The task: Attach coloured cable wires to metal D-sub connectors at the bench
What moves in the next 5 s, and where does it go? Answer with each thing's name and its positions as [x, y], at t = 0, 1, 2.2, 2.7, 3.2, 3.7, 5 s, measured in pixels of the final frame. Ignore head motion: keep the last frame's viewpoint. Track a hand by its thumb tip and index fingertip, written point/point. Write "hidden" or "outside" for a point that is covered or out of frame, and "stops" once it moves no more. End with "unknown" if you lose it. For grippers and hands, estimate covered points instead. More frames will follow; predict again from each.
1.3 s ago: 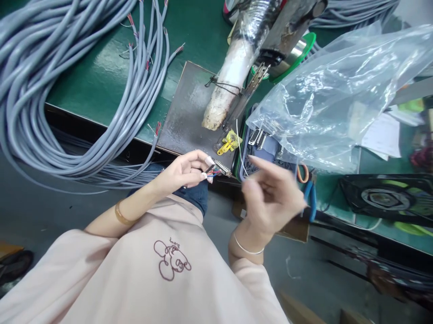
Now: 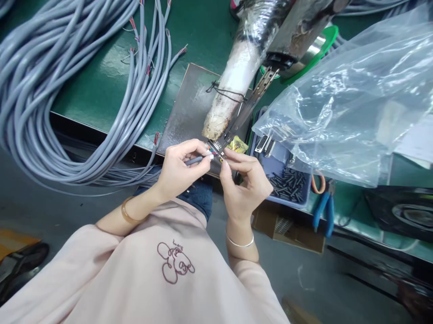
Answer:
grey cable with coloured wires: [196, 160] [197, 161] [197, 162] [197, 168] [200, 170] [145, 185] hidden
metal D-sub connector: [216, 150] [213, 156] [215, 155] [216, 158] [218, 164] [166, 180] hidden
grey cable with coloured wires: [153, 157] [153, 157] [153, 157] [153, 157] [153, 157] [153, 157] [134, 168]
left hand: [210, 159]/[207, 162] [214, 167]/[201, 165] [215, 163]/[204, 165] [211, 168]/[205, 170] [214, 174]/[209, 177] [142, 186]/[141, 183] [139, 188]/[134, 191]
right hand: [223, 162]/[222, 169] [258, 187]/[271, 179] [221, 166]/[220, 172] [219, 170]/[220, 176] [233, 166]/[237, 171] [269, 169]/[268, 178] [308, 277]/[271, 252]

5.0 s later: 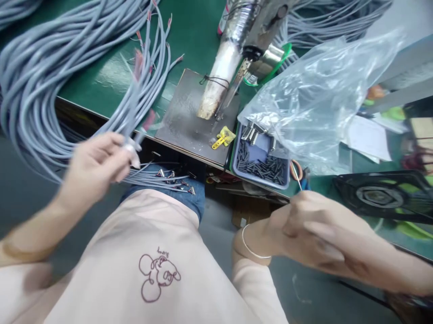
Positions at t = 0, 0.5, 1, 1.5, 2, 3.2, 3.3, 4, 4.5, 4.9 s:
grey cable with coloured wires: [137, 140] [165, 74] [153, 87] [190, 156] [202, 157] [207, 165] [206, 165] [199, 157] [196, 151] [196, 151]
metal D-sub connector: hidden hidden hidden [267, 148] [237, 163] [218, 151] [218, 151] [226, 150] [220, 150] [219, 147]
left hand: [141, 154]/[137, 157] [168, 96]/[162, 78] [167, 95]/[158, 89] [201, 157]/[195, 155] [207, 155]/[208, 159] [204, 164]/[211, 170] [204, 164]/[210, 170] [208, 161]/[201, 158] [209, 154]/[199, 152] [210, 154]/[200, 150]
right hand: [284, 203]/[257, 207] [250, 169]/[257, 182] [255, 144]/[257, 148] [258, 144]/[261, 149] [241, 163]/[250, 174] [215, 162]/[214, 164] [214, 161]/[214, 164] [228, 161]/[224, 163] [224, 161]/[221, 163] [219, 161]/[218, 159]

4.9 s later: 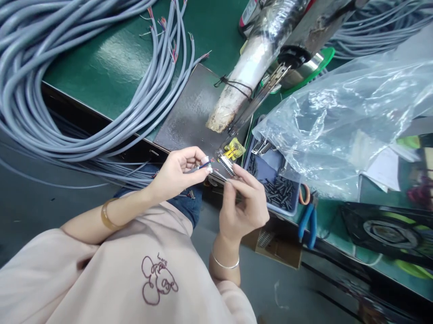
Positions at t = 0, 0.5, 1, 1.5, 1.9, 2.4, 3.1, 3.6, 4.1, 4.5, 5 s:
grey cable with coloured wires: [200, 167] [203, 159] [202, 155] [201, 155] [200, 154] [199, 154] [198, 155] [199, 156] [198, 159] [199, 166] [197, 176]
metal D-sub connector: [227, 166] [219, 161] [222, 155] [222, 154] [222, 153] [222, 155] [220, 154] [221, 155] [221, 156] [217, 171] [219, 168]
left hand: [216, 174]/[204, 167] [213, 166]/[201, 162] [214, 157]/[204, 156] [213, 156]/[205, 157] [214, 156]/[206, 156] [213, 155]/[205, 156] [211, 159]/[203, 157] [213, 159]/[206, 157] [212, 162]/[205, 159] [203, 172]/[207, 154] [205, 178]/[210, 168]
right hand: [225, 181]/[224, 181] [221, 174]/[222, 179] [222, 168]/[221, 173] [222, 166]/[222, 170] [222, 165]/[222, 169] [219, 166]/[219, 176] [217, 165]/[219, 171] [216, 165]/[216, 171] [219, 165]/[220, 173] [222, 176]/[224, 184] [219, 178]/[214, 179]

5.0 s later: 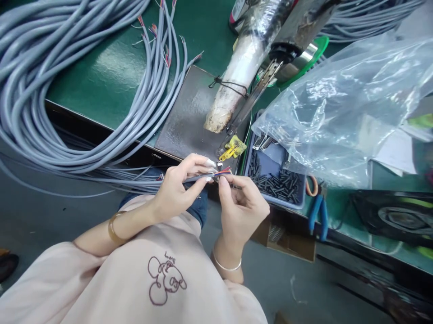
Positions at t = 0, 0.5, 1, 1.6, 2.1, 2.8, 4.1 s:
grey cable with coloured wires: [200, 177] [198, 182] [198, 174] [197, 172] [199, 158] stops
metal D-sub connector: [221, 168] [219, 175] [212, 176] [216, 165] [220, 153] stops
left hand: [208, 178]/[211, 169] [207, 183]/[221, 167] [217, 179]/[205, 174] [215, 174]/[201, 171] [214, 153]/[202, 155] [212, 155]/[203, 158] [210, 158]/[207, 161]
right hand: [221, 178]/[217, 179] [217, 180]/[214, 183] [266, 192]/[267, 191] [221, 176]/[221, 181] [221, 168]/[222, 173] [219, 169]/[220, 175] [220, 164]/[220, 169]

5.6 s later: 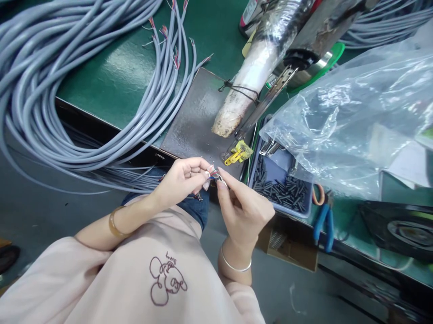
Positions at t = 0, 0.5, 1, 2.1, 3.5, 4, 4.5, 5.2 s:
grey cable with coloured wires: [202, 176] [201, 173] [201, 175] [201, 178] [195, 184] [199, 182] [198, 173] [205, 160]
metal D-sub connector: [219, 176] [214, 173] [217, 178] [217, 178] [219, 179] [223, 182] [218, 168] [225, 155]
left hand: [215, 179]/[213, 178] [215, 175]/[211, 171] [215, 178]/[210, 175] [215, 181]/[204, 175] [214, 189]/[204, 191] [220, 186]/[208, 182] [218, 175]/[206, 173] [220, 161]/[211, 160]
right hand: [220, 181]/[215, 170] [216, 183]/[212, 166] [217, 180]/[213, 170] [218, 180]/[214, 169] [242, 199]/[238, 196] [241, 192]/[236, 189] [220, 182]/[221, 184] [228, 170]/[229, 177]

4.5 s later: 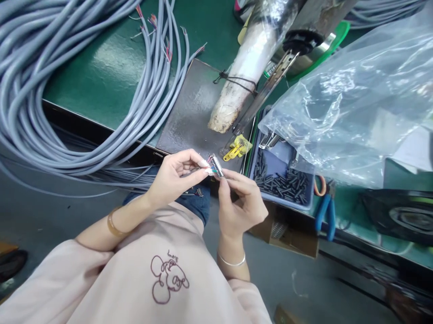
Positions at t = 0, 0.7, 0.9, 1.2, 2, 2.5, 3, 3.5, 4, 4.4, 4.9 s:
grey cable with coloured wires: [196, 172] [202, 157] [202, 155] [204, 155] [202, 155] [203, 154] [200, 157] [201, 156] stops
metal D-sub connector: [216, 166] [223, 152] [224, 150] [225, 150] [224, 150] [227, 147] [224, 150] [224, 151] [223, 149] stops
left hand: [216, 173]/[204, 171] [218, 158]/[208, 158] [220, 156]/[209, 154] [219, 158]/[210, 155] [219, 157]/[208, 156] [220, 155]/[210, 154] [217, 156]/[208, 156] [219, 158]/[209, 156] [218, 154]/[208, 154] stops
right hand: [219, 180]/[220, 182] [227, 167]/[228, 174] [228, 166]/[230, 172] [228, 166]/[231, 171] [227, 165]/[228, 172] [227, 161]/[227, 165] [226, 163]/[227, 171] [226, 165]/[228, 175] [224, 162]/[226, 169] stops

